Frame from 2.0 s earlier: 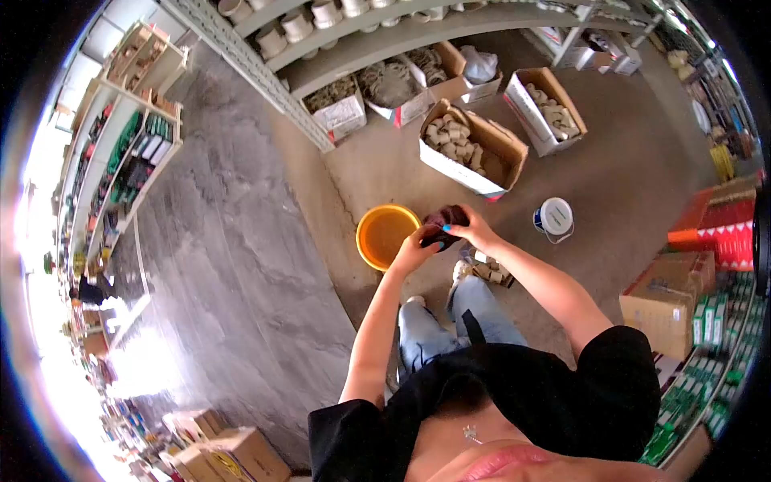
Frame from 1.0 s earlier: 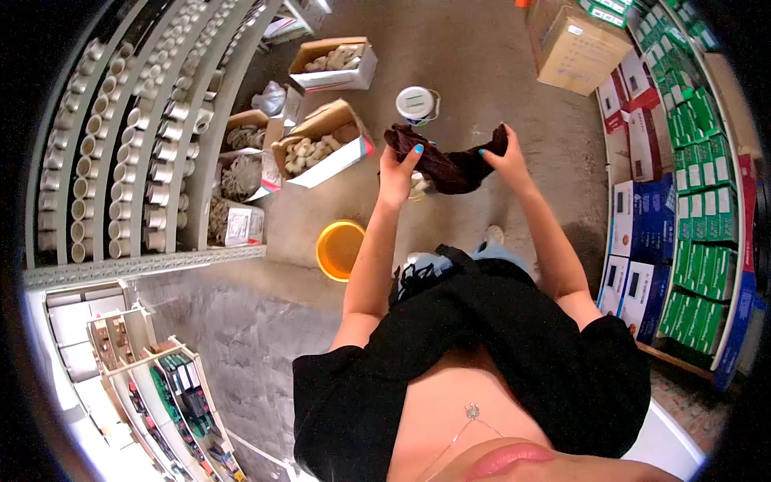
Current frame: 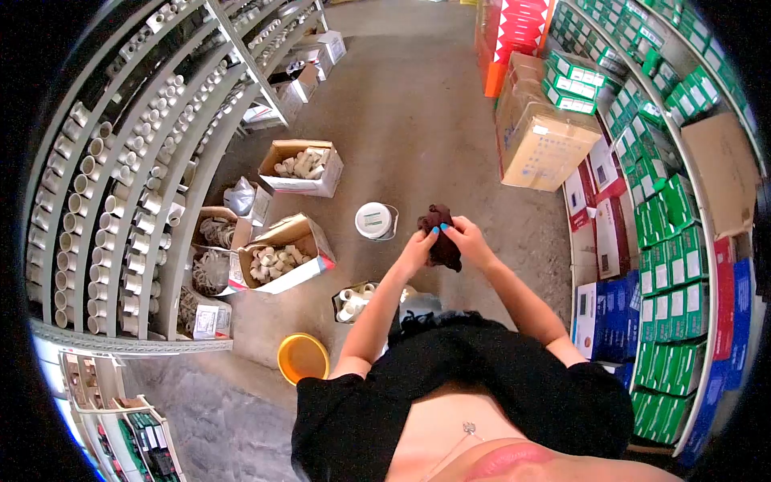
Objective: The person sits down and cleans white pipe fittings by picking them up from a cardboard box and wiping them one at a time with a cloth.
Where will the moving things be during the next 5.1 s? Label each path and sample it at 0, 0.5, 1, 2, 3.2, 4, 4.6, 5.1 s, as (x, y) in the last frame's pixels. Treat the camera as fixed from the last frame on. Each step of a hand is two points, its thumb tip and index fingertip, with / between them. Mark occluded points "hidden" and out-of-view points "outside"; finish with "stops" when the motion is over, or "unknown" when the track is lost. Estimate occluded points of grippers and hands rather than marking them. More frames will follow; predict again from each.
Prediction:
dark maroon cloth: (441, 236) (356, 177) (307, 144) (255, 207) (261, 242) (274, 232) (280, 231) (286, 233)
left hand: (436, 228)/(444, 231) (338, 181)/(346, 181) (310, 149)/(298, 152) (260, 227)/(245, 233) (261, 258)/(258, 257) (270, 245)/(266, 247) (270, 240)/(267, 243) (274, 234)/(276, 235)
right hand: (446, 227)/(443, 223) (366, 161)/(363, 165) (311, 126)/(311, 129) (253, 183)/(254, 186) (256, 229)/(254, 228) (262, 223)/(261, 222) (268, 220)/(268, 223) (272, 232)/(275, 233)

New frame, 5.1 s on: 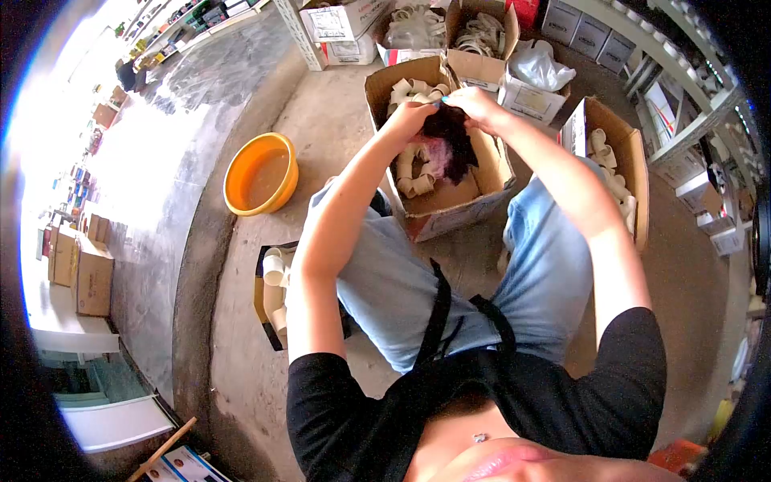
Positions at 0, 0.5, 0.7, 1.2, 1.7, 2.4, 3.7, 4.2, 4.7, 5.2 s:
dark maroon cloth: (447, 140) (422, 111) (431, 110) (441, 105) (445, 100) (443, 108) (455, 106) (465, 93) (468, 98) (468, 78)
tied bunch of white pipe fittings: (393, 145) (393, 145) (393, 145) (393, 145) (393, 145) (393, 145) (393, 145) (395, 144) (403, 128) (421, 113)
left hand: (437, 104)/(439, 112) (397, 91)/(395, 78) (406, 107)/(414, 88) (430, 88)/(426, 85) (416, 76)/(412, 73) (431, 111)/(431, 89) (441, 97)/(439, 95) (408, 126)/(403, 123) (417, 134)/(406, 123) (421, 101)/(402, 90)
right hand: (446, 100)/(445, 109) (437, 92)/(418, 84) (452, 95)/(428, 83) (453, 95)/(450, 87) (458, 81)/(448, 78) (449, 99)/(441, 87) (453, 88)/(448, 96) (468, 79)/(467, 88) (472, 86)/(470, 94) (470, 67)/(471, 73)

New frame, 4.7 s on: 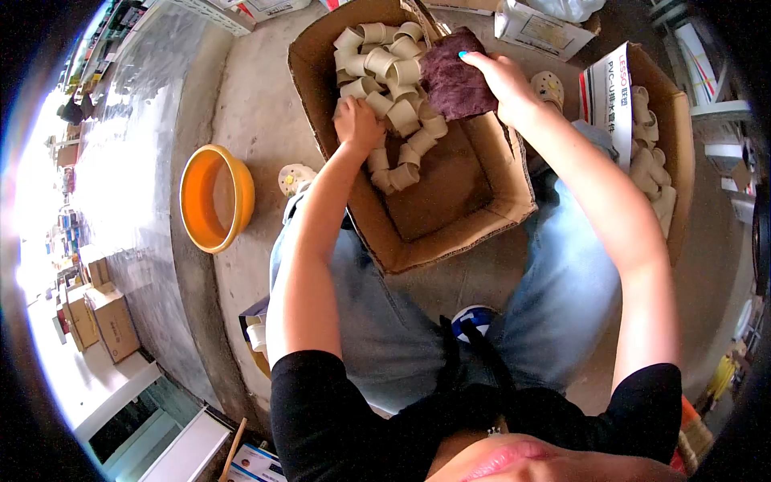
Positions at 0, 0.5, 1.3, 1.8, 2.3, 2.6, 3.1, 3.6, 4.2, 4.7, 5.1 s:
dark maroon cloth: (457, 76) (453, 41) (473, 95) (424, 104) (449, 157) (447, 103) (504, 121) (458, 112) (390, 133) (408, 99) (473, 65)
tied bunch of white pipe fittings: (360, 111) (378, 105) (419, 196) (394, 129) (407, 209) (414, 145) (453, 182) (407, 167) (431, 190) (431, 178) (454, 134)
left hand: (381, 122)/(360, 107) (370, 92)/(334, 79) (417, 182)/(406, 125) (382, 122)/(348, 72) (395, 161)/(394, 100) (389, 109)/(364, 71) (431, 170)/(413, 68) (403, 134)/(377, 68) (428, 151)/(390, 104) (444, 147)/(410, 96) (445, 141)/(413, 91)
right hand: (462, 54)/(460, 65) (455, 23)/(459, 27) (463, 69)/(455, 50) (408, 106)/(405, 68) (414, 149)/(403, 106) (439, 46)/(430, 53) (460, 84)/(440, 63) (441, 48)/(441, 35) (405, 124)/(379, 80) (412, 77)/(420, 78) (465, 12)/(437, 25)

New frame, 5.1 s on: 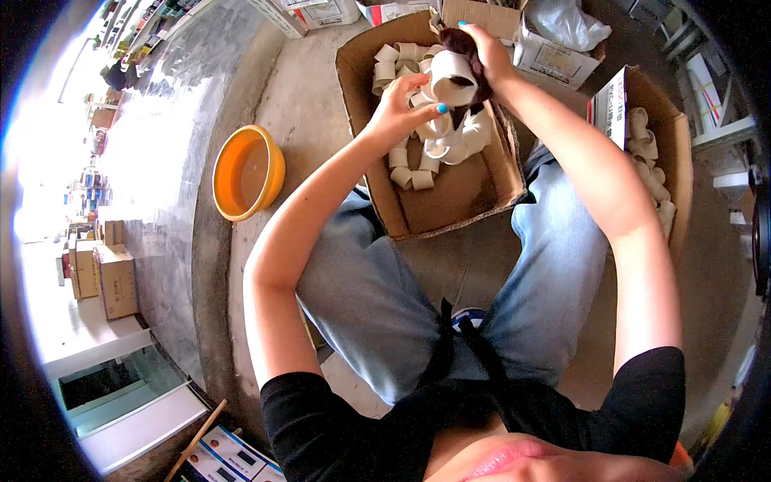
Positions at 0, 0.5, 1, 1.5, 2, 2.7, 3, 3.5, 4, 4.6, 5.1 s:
dark maroon cloth: (467, 63) (457, 67) (416, 76) (451, 59) (432, 73) (469, 92) (454, 114) (477, 121) (483, 185) (466, 174) (419, 109)
tied bunch of white pipe fittings: (451, 108) (429, 124) (430, 138) (431, 106) (435, 137) (449, 131) (443, 160) (450, 144) (454, 227) (442, 224) (432, 161)
left hand: (443, 110)/(425, 79) (430, 98)/(415, 71) (437, 109)/(414, 83) (420, 62)/(407, 47) (449, 115)/(423, 80) (455, 123)/(426, 91) (459, 148)/(439, 109) (457, 146)/(440, 102) (461, 201)/(432, 151) (451, 208)/(418, 162) (435, 149)/(410, 116)
right hand: (461, 25)/(444, 35) (460, 40)/(446, 41) (414, 62)/(419, 59) (464, 34)/(447, 30) (425, 58)/(433, 63) (473, 62)/(461, 69) (449, 97)/(450, 94) (465, 76)/(447, 98) (481, 151)/(466, 128) (454, 133)/(432, 120) (421, 129)/(406, 99)

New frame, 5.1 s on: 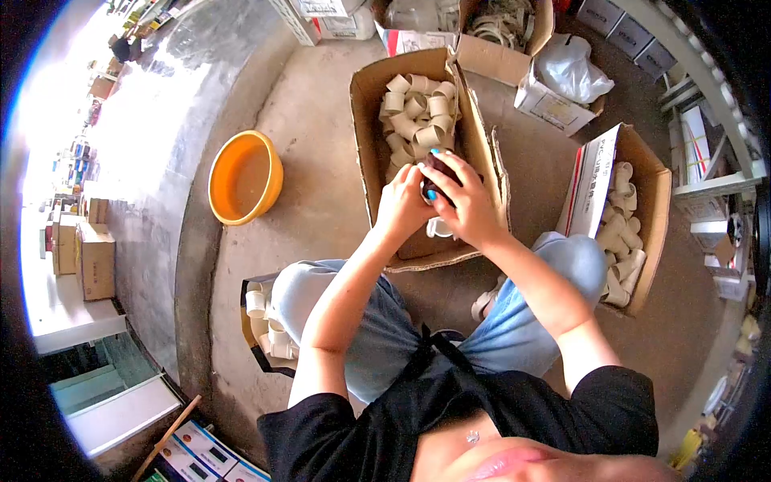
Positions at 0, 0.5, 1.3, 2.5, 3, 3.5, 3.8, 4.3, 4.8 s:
dark maroon cloth: (438, 176) (455, 172) (435, 195) (462, 182) (439, 176) (432, 186) (435, 183) (431, 188) (459, 169)
tied bunch of white pipe fittings: (438, 214) (443, 199) (435, 215) (447, 205) (431, 203) (413, 197) (411, 190) (407, 188) (439, 183)
left hand: (442, 204)/(425, 171) (448, 199)/(432, 170) (449, 228)/(432, 194) (475, 232)/(442, 184) (426, 176)/(424, 172) (376, 164)/(410, 164) (392, 158)/(421, 163) (397, 170)/(415, 171) (439, 172)/(430, 144)
right hand: (437, 194)/(429, 166) (462, 172)/(450, 151) (440, 185)/(437, 184) (467, 162)/(461, 177) (440, 185)/(437, 163) (433, 205)/(425, 173) (423, 211)/(413, 182) (420, 212)/(411, 181) (447, 177)/(446, 136)

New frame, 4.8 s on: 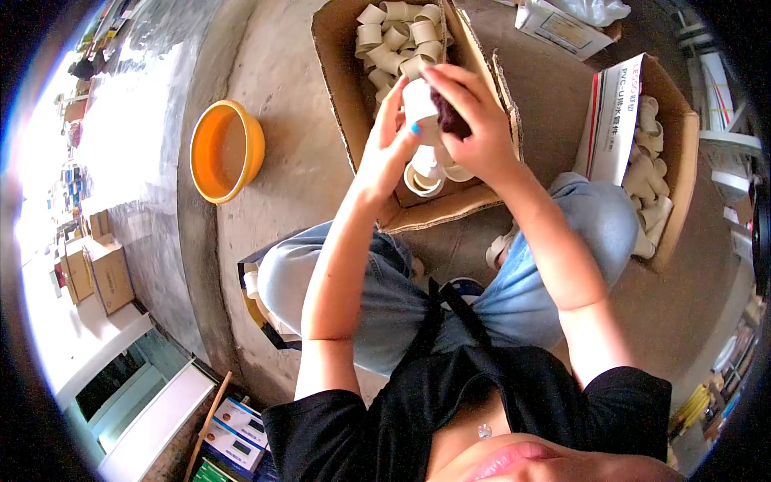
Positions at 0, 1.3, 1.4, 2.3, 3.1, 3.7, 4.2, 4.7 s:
dark maroon cloth: (449, 114) (453, 124) (443, 110) (434, 131) (490, 121) (479, 136) (463, 91) (452, 102)
tied bunch of white pipe fittings: (424, 135) (427, 143) (426, 141) (439, 172) (461, 142) (459, 127) (435, 117) (419, 88)
left hand: (421, 123)/(407, 82) (453, 159)/(409, 110) (452, 155)/(411, 107) (457, 166)/(429, 121) (452, 163)/(441, 96) (471, 156)/(452, 131) (413, 109)/(416, 87) (421, 99)/(429, 78)
right hand: (435, 126)/(423, 71) (447, 98)/(424, 86) (442, 111)/(434, 82) (443, 123)/(428, 98) (496, 74)/(481, 107) (479, 92)/(480, 98) (456, 100)/(469, 64) (428, 125)/(427, 82)

